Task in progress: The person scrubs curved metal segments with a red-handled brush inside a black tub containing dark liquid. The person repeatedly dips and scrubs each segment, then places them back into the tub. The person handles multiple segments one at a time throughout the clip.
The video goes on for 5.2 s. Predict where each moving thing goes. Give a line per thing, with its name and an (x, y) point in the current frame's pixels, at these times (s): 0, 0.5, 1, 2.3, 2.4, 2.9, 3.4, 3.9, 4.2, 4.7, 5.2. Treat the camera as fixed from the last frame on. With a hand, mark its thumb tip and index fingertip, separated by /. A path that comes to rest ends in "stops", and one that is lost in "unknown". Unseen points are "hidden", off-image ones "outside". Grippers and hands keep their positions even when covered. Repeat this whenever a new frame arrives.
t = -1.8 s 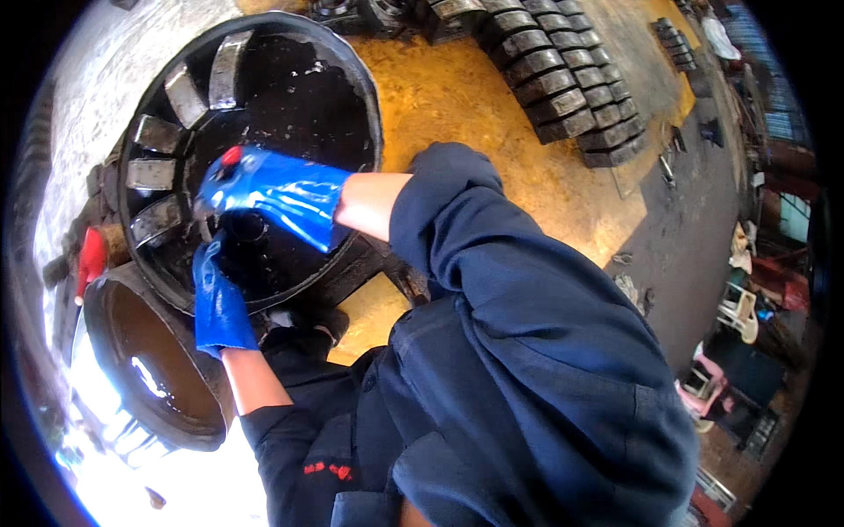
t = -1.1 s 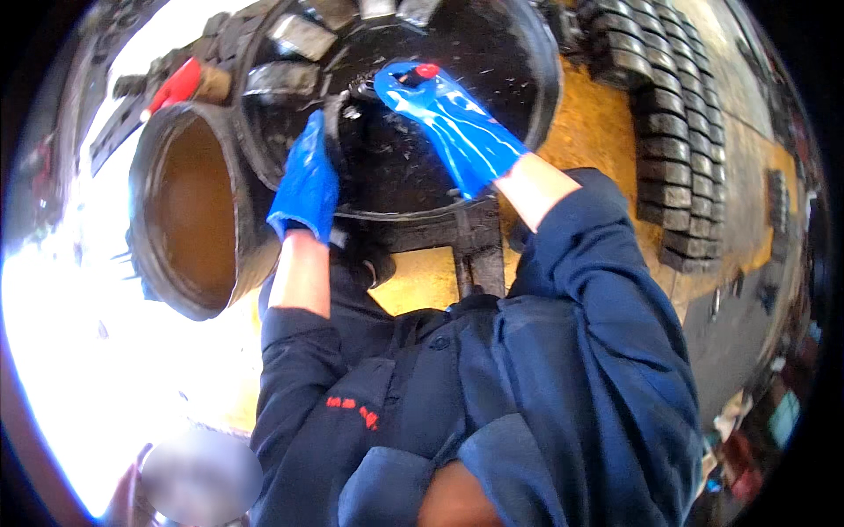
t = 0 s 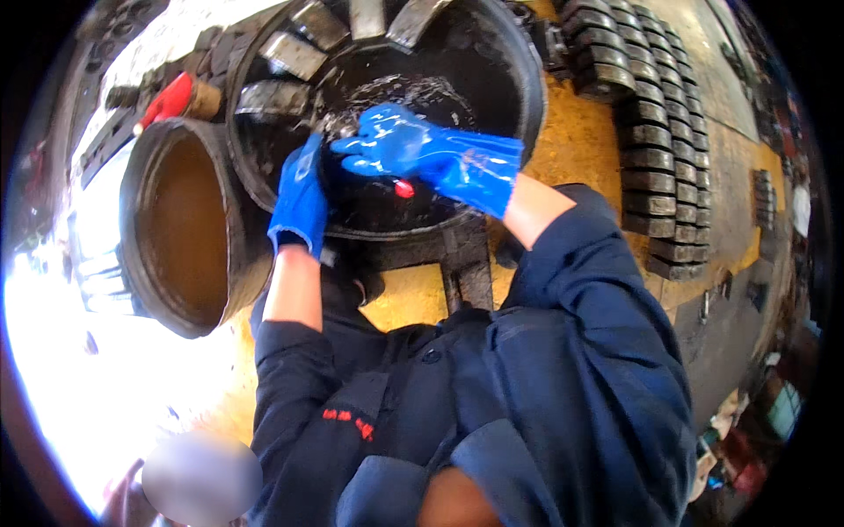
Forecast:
red-handled brush: (380, 161) (381, 143) (397, 134) (402, 131) (423, 115) (395, 143) (382, 139) (373, 126) (389, 175) (348, 149) (395, 114)
curved metal segment with round bore: (346, 148) (347, 150) (346, 148) (345, 154) (351, 153) (345, 152) (341, 150) (335, 154) (347, 155) (328, 151) (342, 155)
left hand: (318, 140)/(329, 140) (319, 133)/(339, 135) (323, 139)/(330, 138) (323, 143)/(334, 137) (326, 155)/(333, 131) (327, 151)/(336, 128) (323, 136)/(339, 136) (319, 150)/(325, 135) (314, 155)/(321, 135) stops
right hand: (349, 166)/(340, 148) (377, 152)/(384, 154) (378, 145)/(377, 136) (401, 133)/(403, 142) (411, 122)/(410, 134) (380, 154)/(382, 167) (369, 151)/(376, 163) (364, 136)/(367, 149) (372, 184)/(374, 179) (336, 158)/(326, 144) (391, 109)/(394, 114)

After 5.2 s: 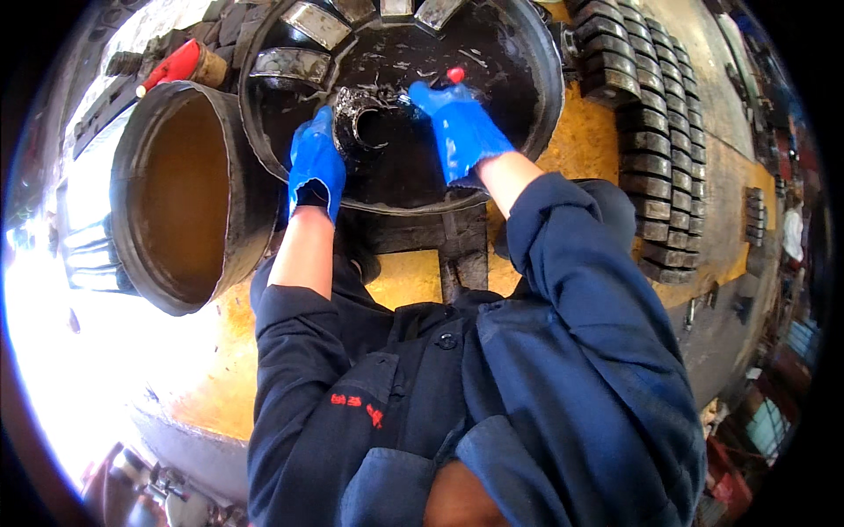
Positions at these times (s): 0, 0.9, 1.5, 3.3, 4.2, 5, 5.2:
red-handled brush: (419, 92) (427, 85) (424, 75) (392, 88) (427, 80) (460, 115) (448, 107)
curved metal segment with round bore: (361, 126) (372, 123) (375, 121) (363, 126) (387, 122) (394, 119) (403, 122)
left hand: (330, 127)/(334, 109) (327, 134)/(333, 104) (329, 131)/(339, 101) (326, 120)/(333, 113) (345, 119)/(356, 95) (418, 100)/(391, 88) (433, 110)/(390, 94)
right hand: (416, 87)/(417, 93) (418, 83)/(421, 87) (418, 84)/(424, 87) (369, 95)/(372, 105) (422, 73)/(429, 81) (448, 106)/(440, 116) (436, 113)/(433, 123)

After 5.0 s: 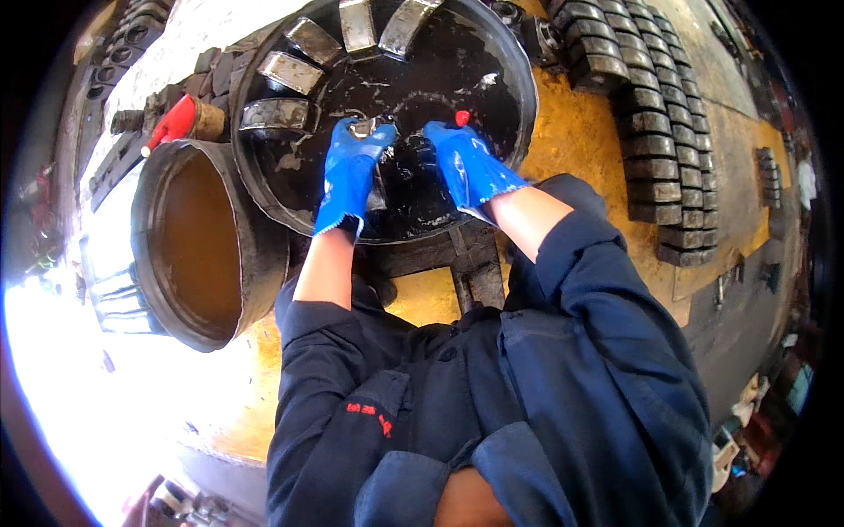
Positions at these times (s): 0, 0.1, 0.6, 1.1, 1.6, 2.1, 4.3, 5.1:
red-handled brush: (438, 134) (426, 129) (439, 126) (380, 201) (392, 176) (422, 123) (405, 130) (401, 131)
curved metal segment with round bore: (372, 153) (382, 154) (400, 140) (352, 216) (350, 198) (375, 158) (353, 174) (347, 183)
left hand: (389, 131)/(365, 122) (407, 137)/(366, 128) (425, 144)/(385, 106) (362, 189)/(336, 163) (340, 218)/(329, 173) (379, 182)/(355, 138) (375, 198)/(349, 167) (368, 202)/(345, 173)
right hand: (424, 129)/(420, 139) (414, 138)/(414, 148) (426, 122)/(426, 135) (365, 197)/(355, 182) (369, 176)/(359, 161) (412, 117)/(405, 119) (402, 130)/(394, 129) (395, 138)/(391, 138)

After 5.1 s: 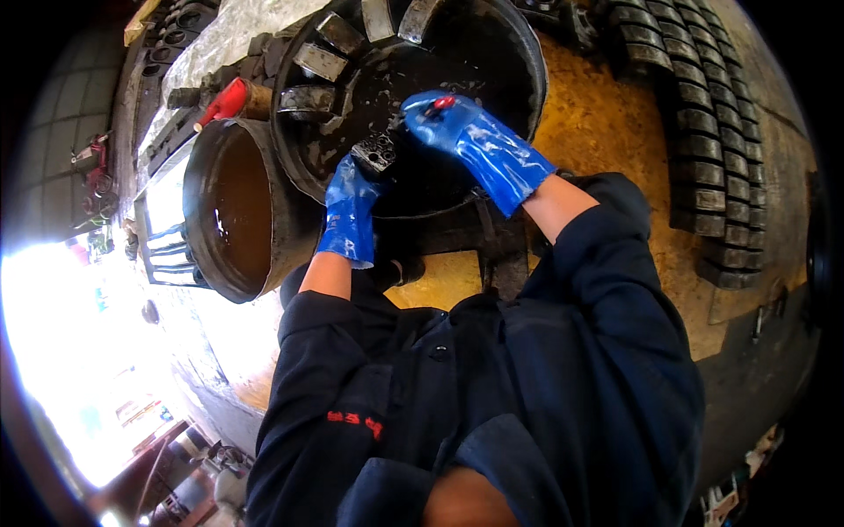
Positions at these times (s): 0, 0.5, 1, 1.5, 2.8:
red-handled brush: (425, 113) (437, 111) (407, 119) (410, 117) (406, 124)
right hand: (417, 120)/(417, 120) (450, 100)/(454, 107) (397, 129)/(406, 134) (400, 123)/(409, 120) (387, 134)/(404, 142)

